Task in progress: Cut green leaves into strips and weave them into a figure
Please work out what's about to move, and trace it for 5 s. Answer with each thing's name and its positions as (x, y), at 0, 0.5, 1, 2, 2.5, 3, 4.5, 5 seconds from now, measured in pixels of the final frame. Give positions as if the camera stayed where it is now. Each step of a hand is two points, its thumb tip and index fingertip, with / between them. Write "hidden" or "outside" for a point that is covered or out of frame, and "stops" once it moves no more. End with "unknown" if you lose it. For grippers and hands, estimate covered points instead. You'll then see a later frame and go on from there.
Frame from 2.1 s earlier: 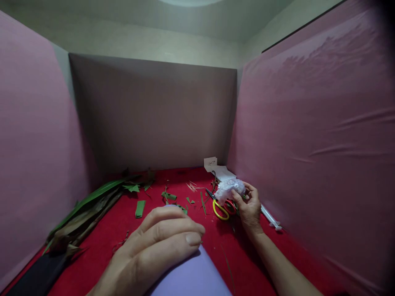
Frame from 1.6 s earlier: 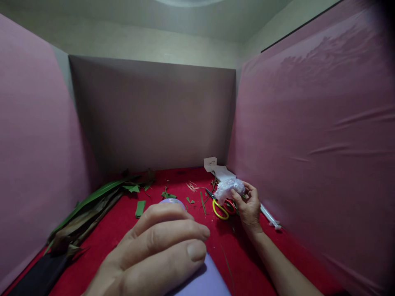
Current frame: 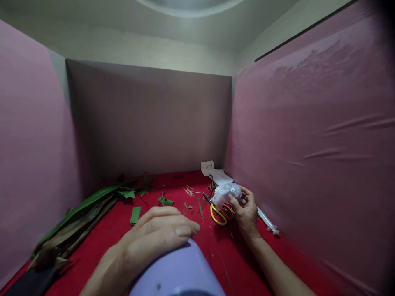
purple thermos bottle: (178, 270) (173, 244) (172, 236) (165, 248) (167, 248) (169, 249) (168, 250) (225, 179)
purple thermos lid with plastic wrap: (229, 193) (216, 199) (178, 212) (166, 223) (166, 218) (168, 213) (168, 209) (235, 152)
right hand: (231, 195)/(239, 188) (222, 205)/(224, 185) (194, 226)/(171, 197) (168, 243)/(180, 210) (176, 230)/(178, 208) (176, 227)/(184, 204) (175, 262)/(173, 228) (217, 179)/(228, 171)

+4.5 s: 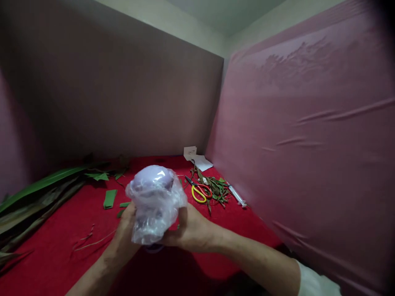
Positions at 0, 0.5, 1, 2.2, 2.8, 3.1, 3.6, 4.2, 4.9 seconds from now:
purple thermos bottle: (153, 227) (209, 161) hidden (215, 162) stops
purple thermos lid with plastic wrap: (154, 185) (221, 136) hidden (221, 146) stops
partly woven green leaf figure: (115, 211) (115, 211) hidden (143, 203) (160, 196) (161, 196) (159, 199) (164, 192) (170, 197)
left hand: (160, 213)/(154, 204) (159, 204)/(154, 183) (149, 193)/(145, 181) (143, 210)/(144, 211) (158, 208)/(156, 202) (162, 214)/(161, 200) (158, 210)/(163, 207) (152, 208)/(157, 202) (162, 212)/(171, 216)
right hand: (158, 238)/(156, 207) (202, 161)/(211, 155) unknown

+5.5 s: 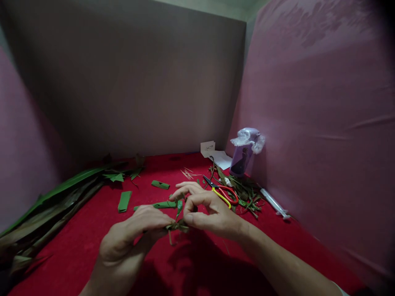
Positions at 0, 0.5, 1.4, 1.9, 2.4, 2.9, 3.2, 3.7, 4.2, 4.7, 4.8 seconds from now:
partly woven green leaf figure: (176, 226) (177, 229) (171, 232) (172, 229) (176, 240) (181, 233) (184, 235) (184, 236) (175, 227) (172, 219) (172, 219)
left hand: (165, 231)/(174, 226) (168, 234)/(182, 236) (158, 262)/(176, 245) (155, 265)/(174, 244) (157, 261)/(173, 240) (171, 234)/(181, 233) (174, 237)/(182, 239) (176, 237)/(185, 239) (168, 228)/(177, 229) (162, 226)/(169, 216) (161, 227)/(169, 216)
right hand: (184, 219)/(190, 226) (184, 229)/(187, 231) (187, 239)/(177, 254) (182, 252)/(172, 255) (173, 271)/(178, 279) (186, 220)/(186, 225) (181, 259)/(183, 234) (188, 243)/(185, 240) (183, 225)/(180, 232) (176, 224)/(184, 236) (176, 226)/(182, 232)

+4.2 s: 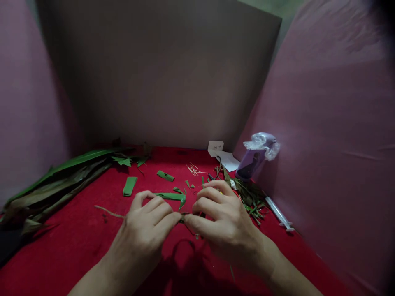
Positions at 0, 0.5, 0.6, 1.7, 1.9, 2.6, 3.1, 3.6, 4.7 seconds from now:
partly woven green leaf figure: (183, 218) (180, 210) (180, 209) (186, 213) (186, 214) (187, 218) (186, 219) (184, 220) (182, 218)
left hand: (175, 218)/(183, 221) (171, 215)/(178, 206) (171, 216)/(178, 206) (171, 216)/(184, 213) (171, 216)/(185, 216) (176, 219)/(188, 221) (177, 219)/(187, 222) (174, 220)/(187, 224) (174, 219)/(183, 224)
right hand: (191, 217)/(187, 224) (183, 215)/(189, 228) (182, 217)/(187, 224) (195, 214)/(189, 215) (196, 216)/(189, 221) (196, 215)/(193, 218) (193, 218)/(194, 217) (193, 216)/(191, 220) (194, 215)/(189, 222)

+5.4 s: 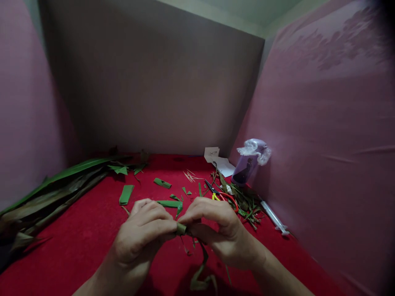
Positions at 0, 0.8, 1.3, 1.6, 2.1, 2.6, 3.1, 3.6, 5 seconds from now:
left hand: (175, 227)/(184, 231) (168, 227)/(179, 226) (169, 228)/(179, 227) (171, 230)/(180, 234) (171, 229)/(183, 230) (174, 232)/(186, 234) (173, 233)/(185, 230) (173, 232)/(183, 228) (171, 225)/(178, 219)
right hand: (189, 227)/(178, 227) (191, 223)/(190, 219) (196, 218)/(195, 217) (189, 227)/(192, 220) (188, 226)/(189, 221) (187, 226)/(181, 215) (187, 225)/(188, 225) (189, 228)/(184, 220) (188, 233)/(189, 222)

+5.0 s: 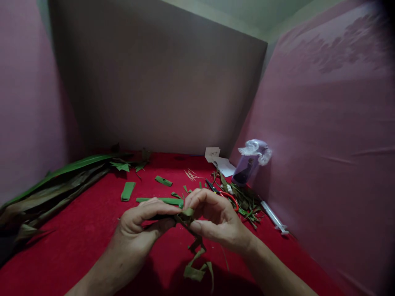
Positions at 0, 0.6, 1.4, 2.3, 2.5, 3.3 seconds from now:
left hand: (173, 219)/(181, 213) (171, 221)/(183, 210) (175, 224)/(182, 203) (176, 224)/(184, 209) stops
right hand: (191, 226)/(191, 215) (190, 221)/(191, 211) (189, 214)/(193, 208) (189, 210)/(190, 212) (191, 210)/(192, 215) (192, 209)/(189, 214)

